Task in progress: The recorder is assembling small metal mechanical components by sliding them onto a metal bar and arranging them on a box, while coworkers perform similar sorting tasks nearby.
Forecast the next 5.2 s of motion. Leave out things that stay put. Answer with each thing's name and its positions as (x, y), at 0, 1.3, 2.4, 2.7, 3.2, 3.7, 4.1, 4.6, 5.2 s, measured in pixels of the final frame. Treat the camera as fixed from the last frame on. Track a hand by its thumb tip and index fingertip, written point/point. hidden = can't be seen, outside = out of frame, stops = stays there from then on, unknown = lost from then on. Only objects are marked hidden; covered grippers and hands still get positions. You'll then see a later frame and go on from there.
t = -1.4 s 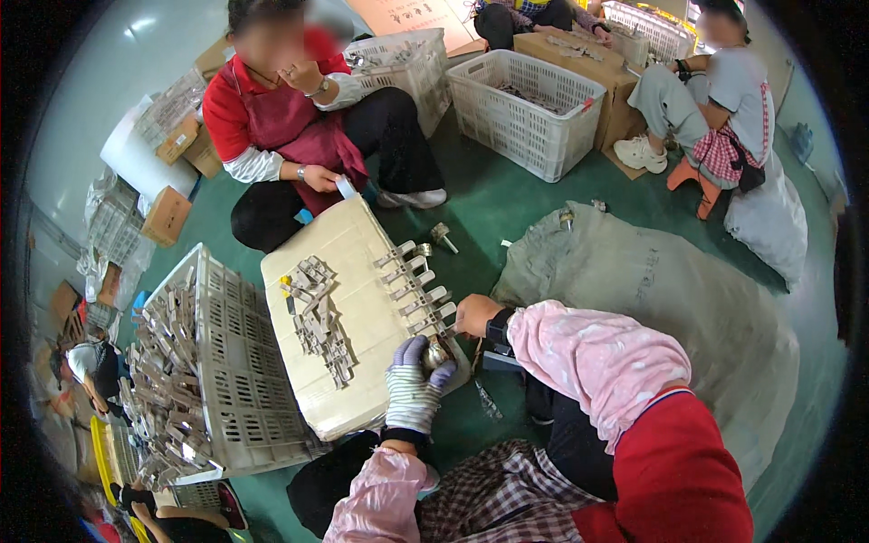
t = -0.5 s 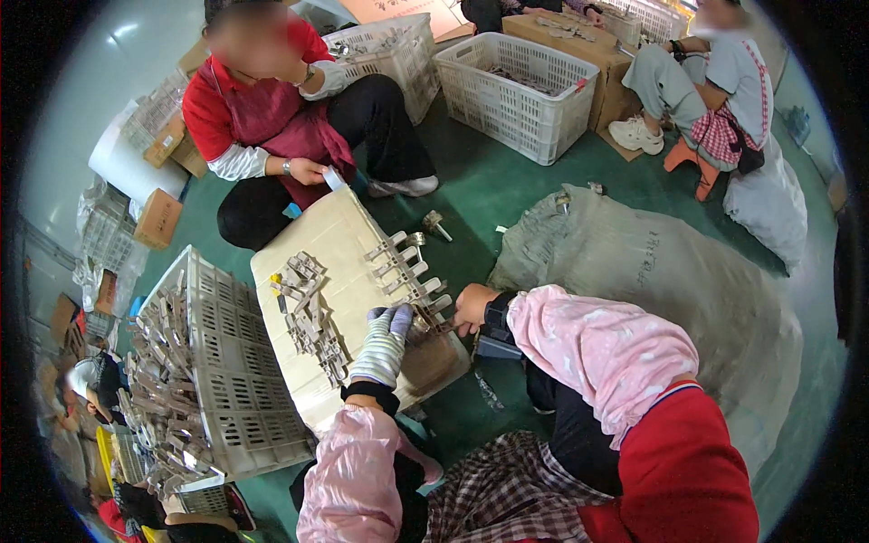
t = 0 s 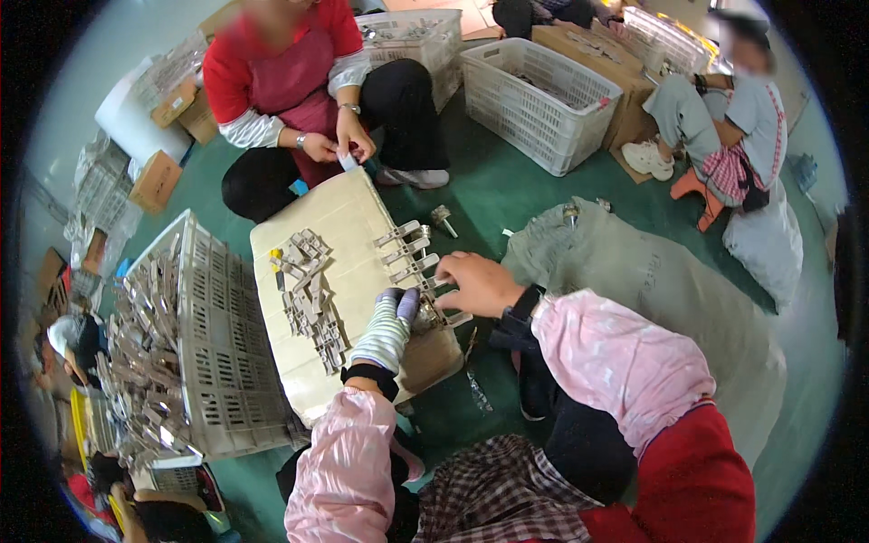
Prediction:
round metal hub with stem: (425, 316) (412, 304) (412, 291) (411, 282) (398, 275) (395, 267) (401, 262) (398, 261) (392, 252)
left hand: (413, 295)/(407, 296) (392, 312)/(392, 310) (402, 302)/(399, 301) (399, 293)/(399, 293) (378, 292)/(372, 290) (397, 295)/(373, 279) (394, 280)/(383, 270) (387, 276)/(385, 275) (381, 268)/(379, 265)
right hand: (447, 307)/(454, 277) (422, 298)/(424, 278) (433, 322)/(397, 278) (429, 298)/(394, 262) (417, 283)/(395, 254) (414, 265)/(401, 254) (414, 267)/(404, 257) (426, 287)/(389, 245) (403, 258)/(376, 226)

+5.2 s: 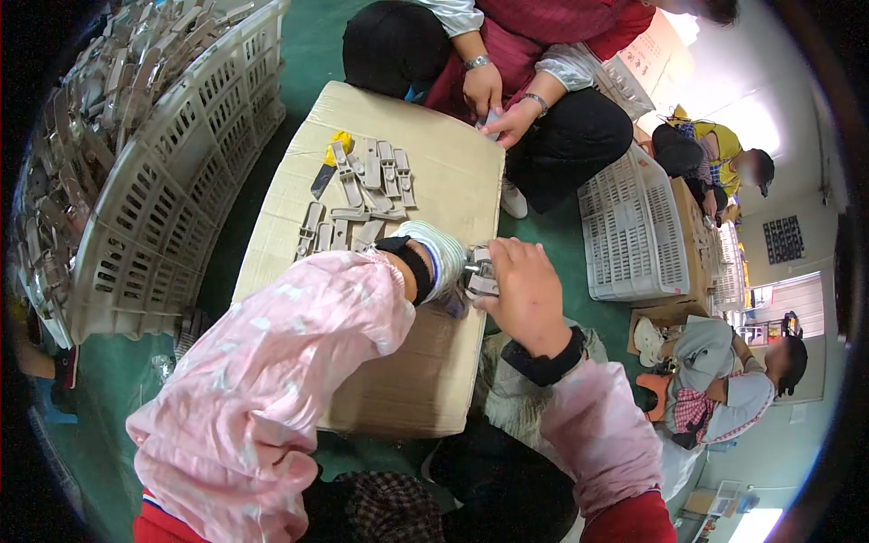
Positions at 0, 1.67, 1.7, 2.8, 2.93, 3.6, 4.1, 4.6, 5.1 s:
round metal hub with stem: (474, 274) (483, 244) (487, 243) (498, 208) (493, 201) (487, 182) (482, 169) (494, 159) (500, 169)
left hand: (443, 272)/(438, 262) (499, 266)/(467, 239) (502, 265)/(470, 239) (502, 207)/(483, 200) (497, 203)/(476, 194) (499, 188)/(480, 181) (494, 185)/(485, 168) (504, 157)/(492, 152) (499, 168)/(485, 166)
right hand: (485, 295)/(497, 244) (495, 248)/(492, 242) (497, 248)/(494, 242) (507, 223)/(502, 197) (503, 216)/(498, 187) (491, 205)/(495, 164) (491, 171)/(493, 157) (506, 191)/(515, 141) (507, 197)/(516, 161)

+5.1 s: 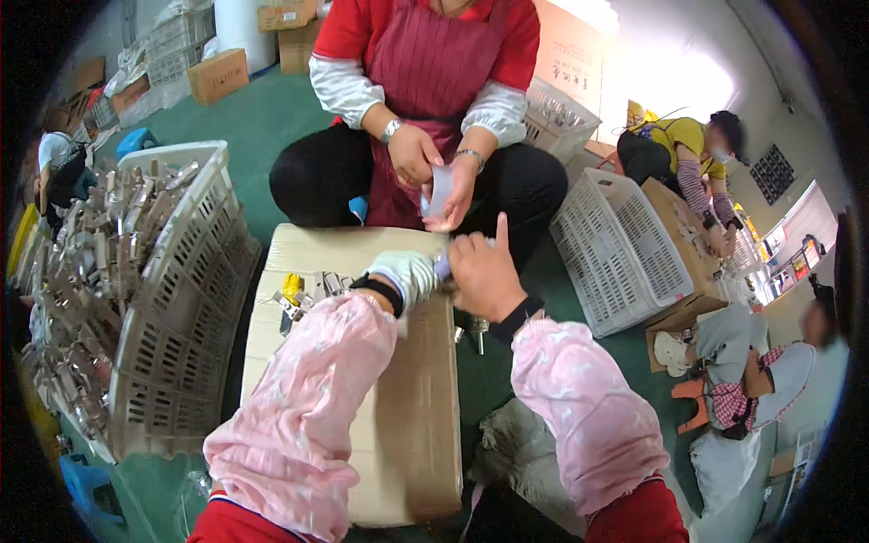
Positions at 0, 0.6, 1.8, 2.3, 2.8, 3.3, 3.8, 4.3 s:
round metal hub with stem: (449, 266) (446, 507) (443, 476) (456, 461) (441, 455) (448, 437) (443, 412) (438, 397)
left hand: (447, 266)/(438, 265) (437, 516)/(444, 495) (444, 499)/(423, 472) (452, 484)/(433, 454) (449, 486)/(450, 449) (448, 464)/(419, 439) (430, 435)/(409, 411) (446, 423)/(413, 399)
right hand: (462, 289)/(460, 255) (463, 528)/(462, 505) (453, 497)/(459, 456) (466, 495)/(459, 435) (451, 475)/(445, 422) (456, 461)/(455, 394) (456, 434)/(442, 392) (460, 423)/(440, 360)

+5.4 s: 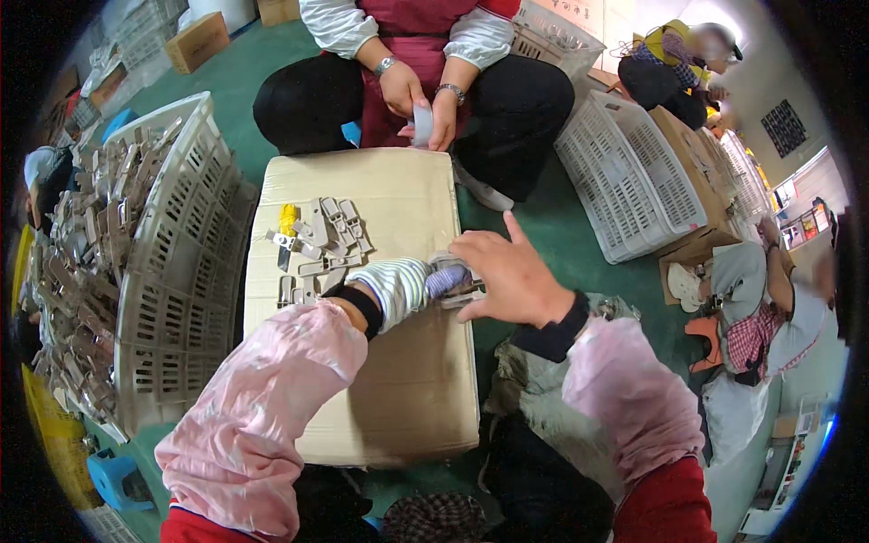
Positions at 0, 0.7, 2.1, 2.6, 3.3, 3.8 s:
round metal hub with stem: (455, 280) (450, 255) (438, 202) (443, 181) (444, 228) (458, 341)
left hand: (461, 280)/(440, 274) (463, 268)/(452, 255) (445, 194)/(431, 199) (454, 172)/(448, 177) (448, 245)/(433, 221) (466, 364)/(448, 336)
right hand: (462, 313)/(455, 251) (454, 257)/(462, 241) (448, 202)/(441, 174) (455, 207)/(447, 160) (463, 241)/(453, 197) (483, 361)/(466, 307)

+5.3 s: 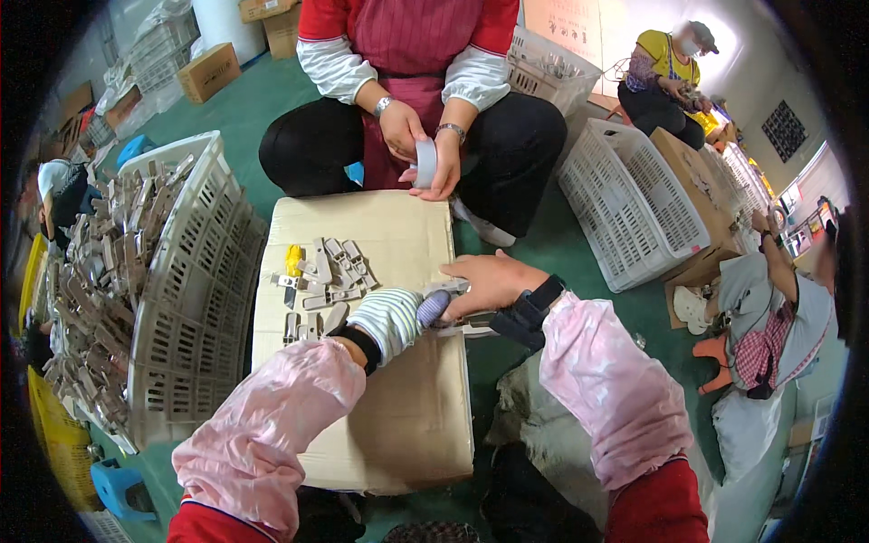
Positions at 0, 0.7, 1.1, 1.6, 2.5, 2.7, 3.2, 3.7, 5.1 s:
round metal hub with stem: (447, 304) (444, 274) (436, 258) (429, 244) (434, 227) stops
left hand: (442, 303)/(432, 305) (432, 276)/(427, 271) (427, 232)/(415, 246) (427, 233)/(418, 236) (432, 214)/(428, 214) (439, 212)/(434, 212) (437, 219)/(433, 219) stops
right hand: (453, 319)/(451, 277) (448, 282)/(449, 263) (445, 283)/(444, 232) (437, 258)/(436, 218) (441, 253)/(431, 205) stops

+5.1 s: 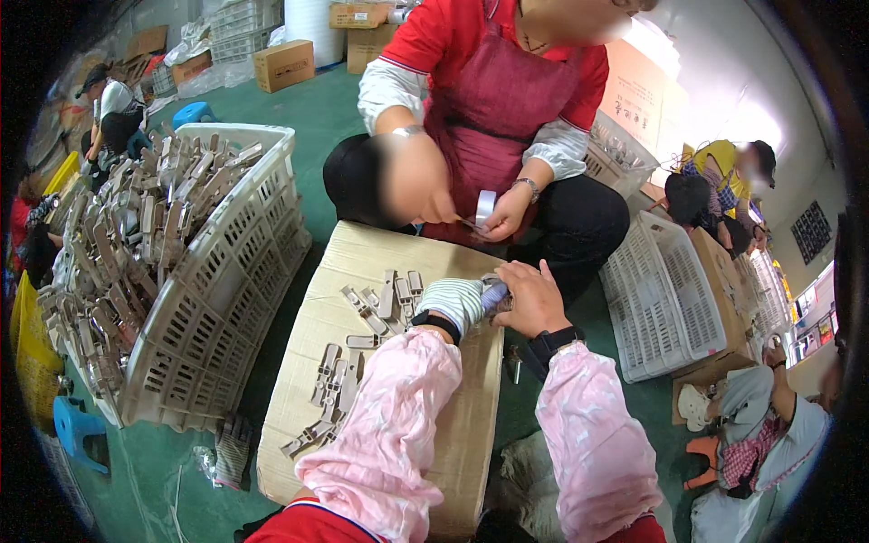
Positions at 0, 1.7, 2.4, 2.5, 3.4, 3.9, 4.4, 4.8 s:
round metal hub with stem: (496, 296) outside outside outside outside outside (533, 530) (472, 508)
left hand: (504, 290)/(491, 289) (423, 541)/outside outside outside outside outside/(481, 507) outside/(506, 507) outside/(459, 529)
right hand: (499, 321)/(499, 271) (522, 542)/(505, 532) outside outside outside outside/(487, 529) outside/(535, 509) outside/(479, 478)

